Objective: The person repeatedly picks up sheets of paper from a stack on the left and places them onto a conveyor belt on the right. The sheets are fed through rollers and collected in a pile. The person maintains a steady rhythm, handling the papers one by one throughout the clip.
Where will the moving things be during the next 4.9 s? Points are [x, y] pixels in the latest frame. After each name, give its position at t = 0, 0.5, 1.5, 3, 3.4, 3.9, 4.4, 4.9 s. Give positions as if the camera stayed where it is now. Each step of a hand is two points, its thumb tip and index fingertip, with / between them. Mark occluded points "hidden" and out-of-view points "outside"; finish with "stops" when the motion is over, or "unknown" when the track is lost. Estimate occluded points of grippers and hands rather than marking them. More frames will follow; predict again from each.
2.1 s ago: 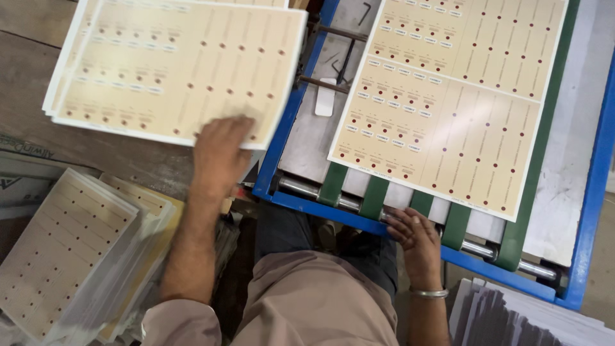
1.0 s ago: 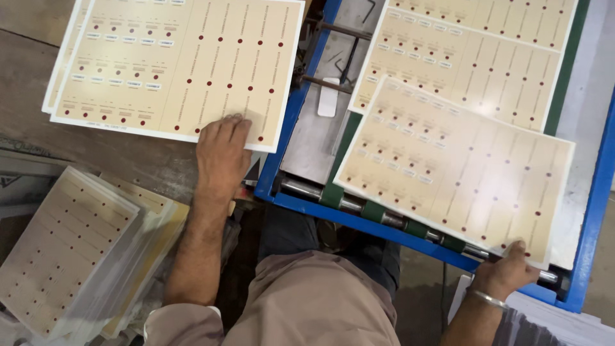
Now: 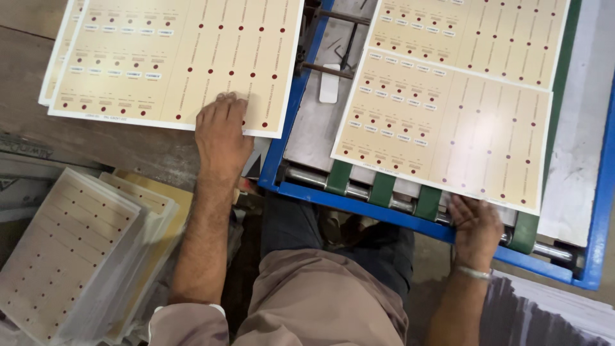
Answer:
cream printed sheet: [446, 130] [455, 107] [455, 107] [455, 107] hidden hidden hidden hidden
cream printed sheet: [178, 53] [183, 59] [457, 145] [435, 31] stops
cream printed sheet: hidden hidden [176, 50] [250, 96] [365, 120] [457, 145] [437, 143] [439, 123]
cream printed sheet: hidden hidden hidden [175, 74] [175, 74] [175, 74] [175, 61] [173, 62]
left hand: [243, 125]/[242, 102] [247, 127]/[243, 102] [250, 117]/[253, 101] [316, 162]/[319, 141] [324, 137]/[314, 97] [253, 120]/[248, 101] [244, 121]/[241, 99] [239, 129]/[240, 105]
right hand: [485, 201]/[480, 195] [438, 220]/[432, 211] [516, 205]/[530, 205] [376, 186]/[365, 172] [436, 159]/[439, 148] [525, 209]/[542, 205] [496, 202]/[510, 198] [487, 183]/[488, 174]

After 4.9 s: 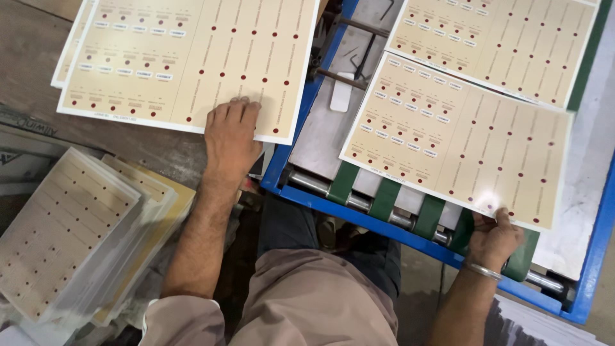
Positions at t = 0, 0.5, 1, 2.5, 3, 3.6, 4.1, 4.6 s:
cream printed sheet: [461, 139] [474, 110] [468, 90] [468, 90] hidden hidden hidden hidden
cream printed sheet: [190, 58] [188, 60] [186, 61] [461, 122] [510, 12] hidden hidden hidden
cream printed sheet: hidden hidden hidden [199, 36] [232, 66] [454, 127] [459, 154] [465, 136]
cream printed sheet: hidden hidden hidden hidden hidden [184, 33] [190, 43] [193, 45]
left hand: [252, 129]/[256, 105] [250, 130]/[255, 103] [255, 130]/[254, 104] [265, 124]/[258, 97] [288, 139]/[294, 113] [270, 128]/[257, 92] [251, 128]/[254, 102] [254, 125]/[254, 96]
right hand: [505, 208]/[506, 198] [513, 175]/[517, 167] [501, 171]/[492, 168] [522, 191]/[517, 182] [420, 189]/[413, 177] [507, 198]/[521, 187] [510, 222]/[523, 219] [491, 205]/[484, 196]

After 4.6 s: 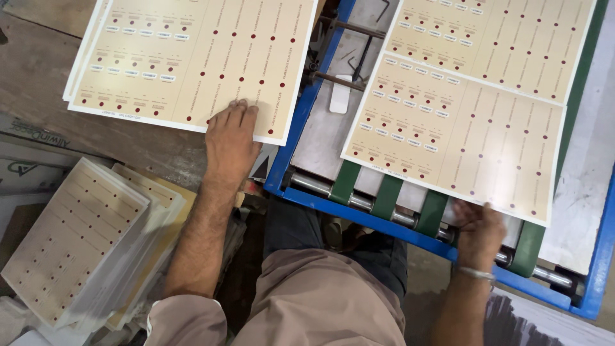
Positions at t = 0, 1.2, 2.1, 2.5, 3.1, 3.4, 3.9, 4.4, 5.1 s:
cream printed sheet: [457, 136] [488, 46] [488, 46] [488, 46] [488, 46] hidden hidden hidden hidden
cream printed sheet: [194, 60] [468, 149] [458, 145] [460, 129] [480, 96] stops
cream printed sheet: hidden [187, 46] [187, 46] [190, 65] [184, 63] [281, 112] [467, 146] [456, 141] [476, 106]
cream printed sheet: hidden hidden hidden hidden hidden [163, 45] [163, 45] [186, 57] [183, 67]
left hand: [254, 133]/[253, 106] [324, 309]/[352, 296] [266, 134]/[253, 103] [259, 138]/[257, 117] [259, 130]/[258, 106] [353, 197]/[355, 159] [271, 132]/[254, 96] [264, 140]/[257, 106] [238, 143]/[245, 121]
right hand: [491, 205]/[484, 196] [528, 220]/[539, 214] [521, 211]/[528, 204] [518, 190]/[519, 181] [455, 189]/[451, 179] [374, 170]/[374, 154] [522, 207]/[532, 202] [510, 209]/[518, 203] [516, 170]/[525, 161]

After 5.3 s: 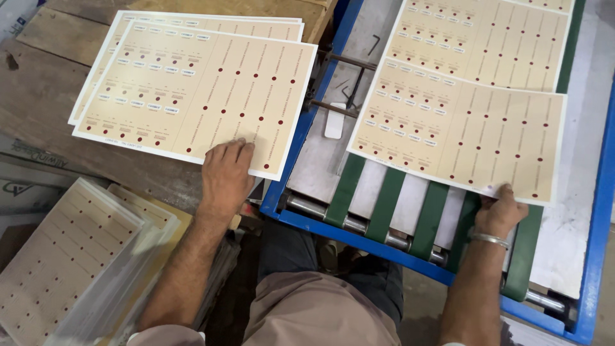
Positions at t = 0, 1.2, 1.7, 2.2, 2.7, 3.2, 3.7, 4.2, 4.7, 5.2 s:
cream printed sheet: [458, 130] [511, 66] [511, 66] [511, 66] [511, 66] hidden hidden hidden hidden hidden
cream printed sheet: [199, 96] [387, 149] [462, 154] [483, 75] [483, 75] [483, 75] [483, 75] [483, 75] [483, 75] hidden
cream printed sheet: hidden [192, 77] [198, 85] [199, 86] [283, 127] [457, 154] [450, 173] [472, 88] stops
cream printed sheet: hidden hidden hidden hidden [188, 69] [188, 69] [190, 74] [197, 81] [256, 117] [430, 145]
left hand: [242, 163]/[251, 143] [311, 187]/[301, 148] [249, 156]/[258, 134] [254, 159]/[255, 130] [340, 205]/[351, 177] [266, 158]/[254, 126] [262, 155]/[257, 130] [256, 160]/[258, 134] [321, 194]/[325, 169] [281, 164]/[271, 130]
right hand: [508, 185]/[517, 177] [457, 194]/[471, 180] [515, 215]/[521, 212] [476, 213]/[466, 206] [373, 203]/[371, 182] [513, 219]/[524, 216] [515, 240]/[524, 236] [476, 227]/[466, 219] [371, 209]/[363, 191] [497, 213]/[503, 211]

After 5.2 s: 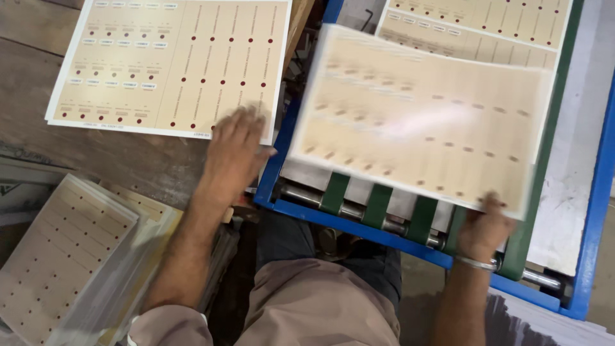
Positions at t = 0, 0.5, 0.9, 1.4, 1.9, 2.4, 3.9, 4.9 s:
cream printed sheet: [421, 123] [440, 159] [437, 144] [457, 112] [457, 112] [457, 112] [457, 112] hidden
cream printed sheet: [171, 62] [174, 67] [176, 75] [177, 75] [279, 118] [462, 142] [463, 36] [463, 36]
cream printed sheet: hidden hidden hidden hidden [165, 57] [165, 57] [215, 87] [446, 163]
left hand: [272, 152]/[261, 117] [242, 138]/[245, 115] [241, 139]/[247, 119] [238, 154]/[245, 120] [347, 215]/[352, 178] [251, 140]/[241, 108] [272, 159]/[283, 131] [247, 140]/[247, 113]
right hand: [492, 191]/[498, 188] [506, 230]/[519, 227] [510, 211]/[514, 205] [483, 208]/[480, 202] [360, 190]/[353, 180] [520, 210]/[531, 208] [404, 195]/[398, 183] [503, 232]/[516, 236]

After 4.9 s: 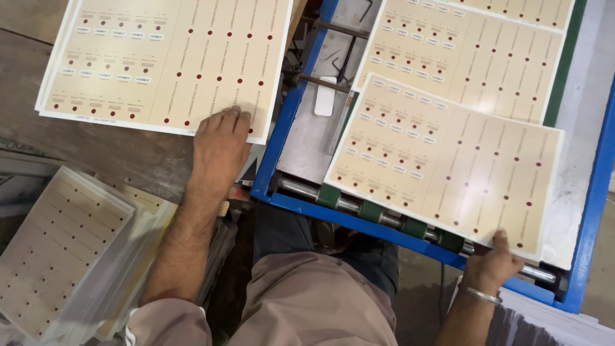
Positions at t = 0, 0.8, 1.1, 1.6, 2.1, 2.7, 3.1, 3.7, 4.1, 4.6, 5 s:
cream printed sheet: [446, 163] [436, 139] [440, 124] [446, 102] [455, 80] [484, 19] [484, 19] [484, 19] [484, 19] hidden hidden
cream printed sheet: [167, 58] [168, 71] [167, 72] [165, 72] [165, 72] [376, 112] [454, 128] [449, 111] [453, 82] stops
cream printed sheet: hidden hidden hidden hidden hidden [169, 61] [167, 59] [171, 72] [209, 65] [393, 120] [446, 152]
left hand: [245, 142]/[246, 115] [238, 144]/[242, 118] [237, 141]/[241, 117] [232, 152]/[230, 119] [217, 151]/[217, 120] [294, 175]/[282, 134] [244, 142]/[237, 121] [236, 146]/[234, 121] [267, 143]/[271, 120] [272, 152]/[255, 117] [237, 128]/[232, 106]
right hand: [502, 232]/[515, 237] [483, 208]/[479, 200] [482, 192]/[476, 184] [467, 185]/[462, 179] [410, 130]/[432, 116] [446, 169]/[451, 166] [493, 197]/[497, 190] [484, 178]/[480, 171] [409, 188]/[403, 176] [474, 182]/[486, 176] [512, 219]/[522, 212]

